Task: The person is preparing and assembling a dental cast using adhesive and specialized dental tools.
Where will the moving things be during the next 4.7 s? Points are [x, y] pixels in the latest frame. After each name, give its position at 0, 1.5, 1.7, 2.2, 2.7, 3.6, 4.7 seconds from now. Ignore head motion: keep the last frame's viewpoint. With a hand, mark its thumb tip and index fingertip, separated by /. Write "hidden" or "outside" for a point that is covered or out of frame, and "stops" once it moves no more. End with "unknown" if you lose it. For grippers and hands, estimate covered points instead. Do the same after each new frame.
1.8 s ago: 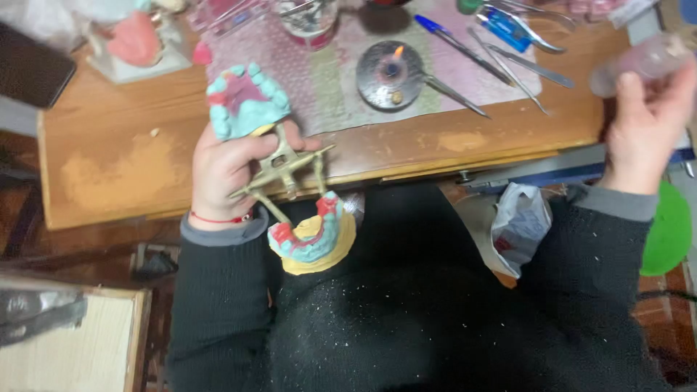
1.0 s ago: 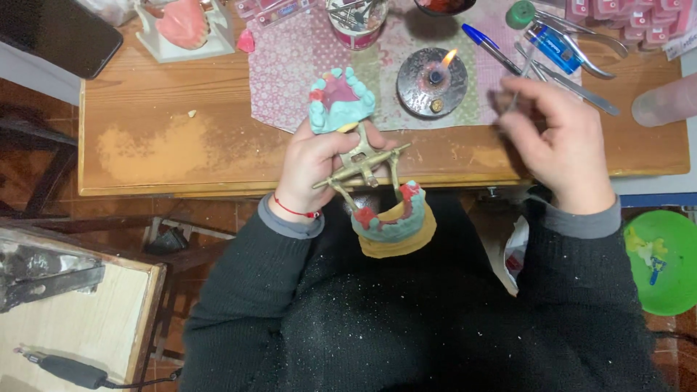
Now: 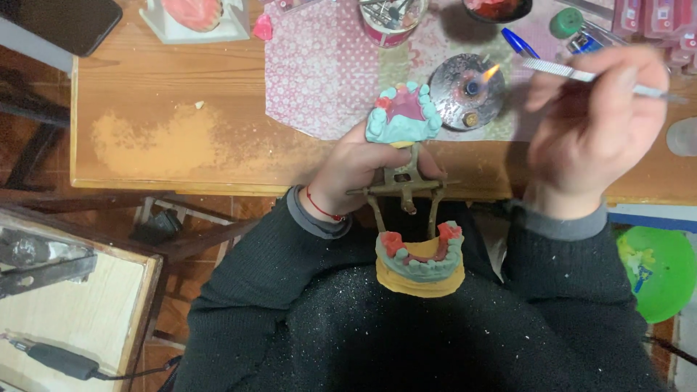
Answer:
dental articulator with teal casts: [406, 185] [402, 187] [401, 188] [401, 189] [401, 187] [412, 157] [390, 166]
pointed metal wax carver with thick handle: [594, 78] [465, 151] [463, 153] [471, 155] [597, 59] [571, 116] [545, 152]
slim double-ended metal spatula: [588, 103] [588, 103] [588, 103] [588, 103] [588, 103] [588, 103] [483, 161]
left hand: [400, 156]/[427, 147] [397, 160]/[425, 124] [397, 160]/[425, 129] [398, 161]/[426, 141] [399, 161]/[428, 149] [402, 130]/[414, 108] [390, 133]/[369, 80]
right hand: [626, 65]/[583, 71] [480, 145]/[477, 136] [477, 148]/[477, 140] [479, 151]/[478, 144] [608, 55]/[595, 56] [551, 121]/[559, 118] [407, 141]/[434, 132]

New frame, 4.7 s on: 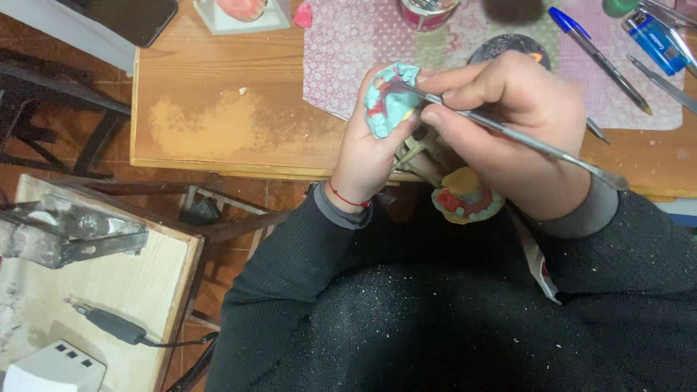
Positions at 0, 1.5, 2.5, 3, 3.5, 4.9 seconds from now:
dental articulator with teal casts: [416, 150] [414, 150] [421, 143] [425, 131] [422, 130] [408, 133]
slim double-ended metal spatula: [510, 133] [479, 137] [516, 128] hidden hidden [614, 62]
left hand: [416, 116]/[396, 64] [417, 115]/[398, 72] [416, 116]/[403, 69] [412, 106]/[407, 63] [409, 106]/[404, 62] [394, 103]/[403, 76]
right hand: [431, 116]/[459, 105] [410, 106]/[437, 108] [445, 105]/[472, 99] outside outside [460, 230]/[484, 153]

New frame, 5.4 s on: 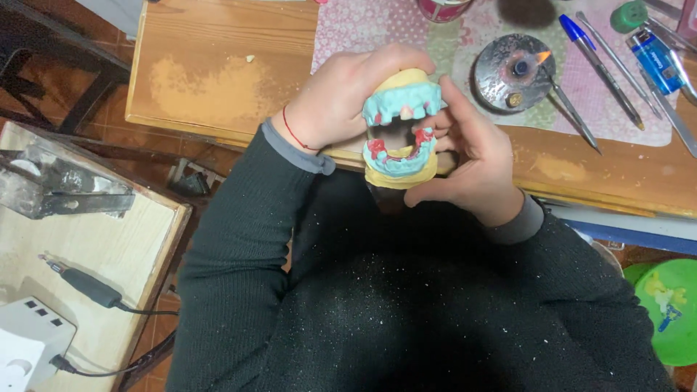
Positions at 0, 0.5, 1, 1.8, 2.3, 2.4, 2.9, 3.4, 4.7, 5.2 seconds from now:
dental articulator with teal casts: [402, 128] [408, 139] [413, 140] [412, 130] [409, 126] [408, 125] [379, 80] [135, 77] [382, 100] [393, 126]
left hand: [415, 101]/[425, 62] [417, 115]/[431, 84] [419, 112]/[438, 86] [413, 98]/[434, 76] [417, 99]/[432, 70] [418, 101]/[432, 68] [374, 52]/[376, 19] [126, 52]/[99, 26] [359, 71]/[363, 30] [362, 92]/[382, 49]
right hand: [411, 200]/[444, 79] [414, 193]/[440, 96] [416, 187]/[446, 100] [410, 176]/[440, 89] [413, 173]/[442, 84] [414, 172]/[446, 83] [406, 172]/[463, 57] [267, 184]/[253, 109] [633, 226]/[656, 232] [402, 197]/[443, 96]

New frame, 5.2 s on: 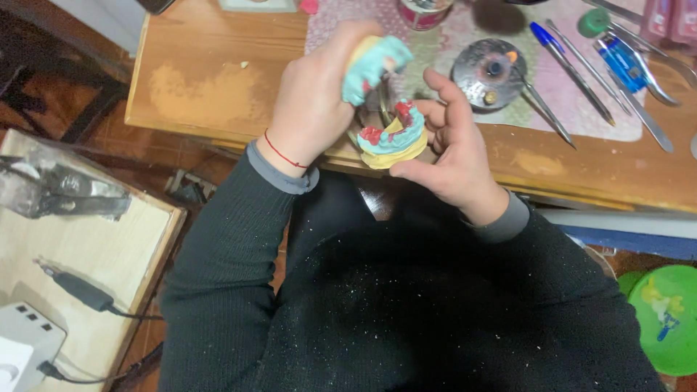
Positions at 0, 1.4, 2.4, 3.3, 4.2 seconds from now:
dental articulator with teal casts: [383, 103] [400, 110] [380, 66] [409, 106] [404, 117]
pointed metal wax carver with thick handle: [547, 111] [547, 111] [547, 111] [547, 111] [577, 100]
left hand: [354, 71]/[371, 26] [392, 92]/[392, 55] [383, 28]/outside [432, 76]/[439, 31] [425, 70]/[432, 33]
right hand: [392, 174]/[429, 78] [414, 142]/[427, 60] [396, 163]/[438, 64] [610, 97]/[619, 98] [568, 94]/[566, 78]

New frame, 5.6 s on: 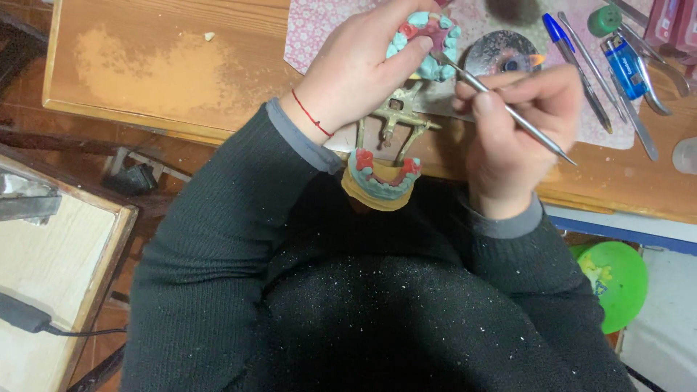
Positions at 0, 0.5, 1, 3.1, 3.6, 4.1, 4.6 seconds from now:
dental articulator with teal casts: [394, 114] [391, 122] [388, 125] [387, 62] [379, 67] [378, 79] [379, 88]
pointed metal wax carver with thick handle: [510, 111] [490, 112] [480, 118] [638, 18] [605, 75] [591, 95] [591, 95]
left hand: [427, 43]/[433, 3] [424, 58]/[437, 19] [424, 61]/[438, 21] outside [388, 32]/outside [398, 45]/outside [408, 54]/outside
right hand: [495, 93]/[512, 92] [459, 86]/[491, 94] [451, 91]/[479, 103] outside [622, 119]/[606, 124] [549, 134]/[558, 144] [407, 200]/[446, 140]

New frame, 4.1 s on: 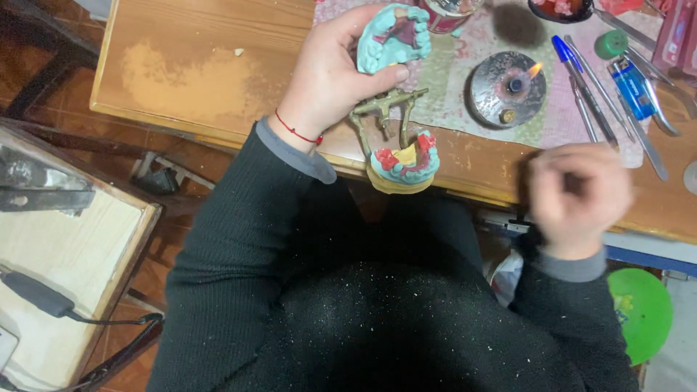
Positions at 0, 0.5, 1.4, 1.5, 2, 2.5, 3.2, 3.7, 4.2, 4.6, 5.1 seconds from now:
dental articulator with teal casts: [386, 103] [387, 112] [428, 158] [427, 158] [426, 137] [383, 100] [352, 64] [355, 61] [348, 68] stops
small red and black adhesive box: hidden hidden hidden hidden hidden hidden hidden hidden hidden [412, 251] [343, 246]
left hand: [404, 74]/[402, 11] [412, 82]/[407, 24] [429, 107]/[458, 86] [429, 110]/[457, 86] [414, 114]/[443, 85] [406, 71]/[400, 41] [362, 44]/outside [366, 62]/outside [332, 72]/outside [417, 279]/[436, 190] [342, 248]/[333, 237]
right hand: [546, 157]/[555, 166] [411, 216]/[447, 160] [432, 203]/[454, 105] [433, 204]/[453, 105] [455, 192]/[468, 92] [403, 202]/[453, 100] [653, 26]/[656, 22] unknown

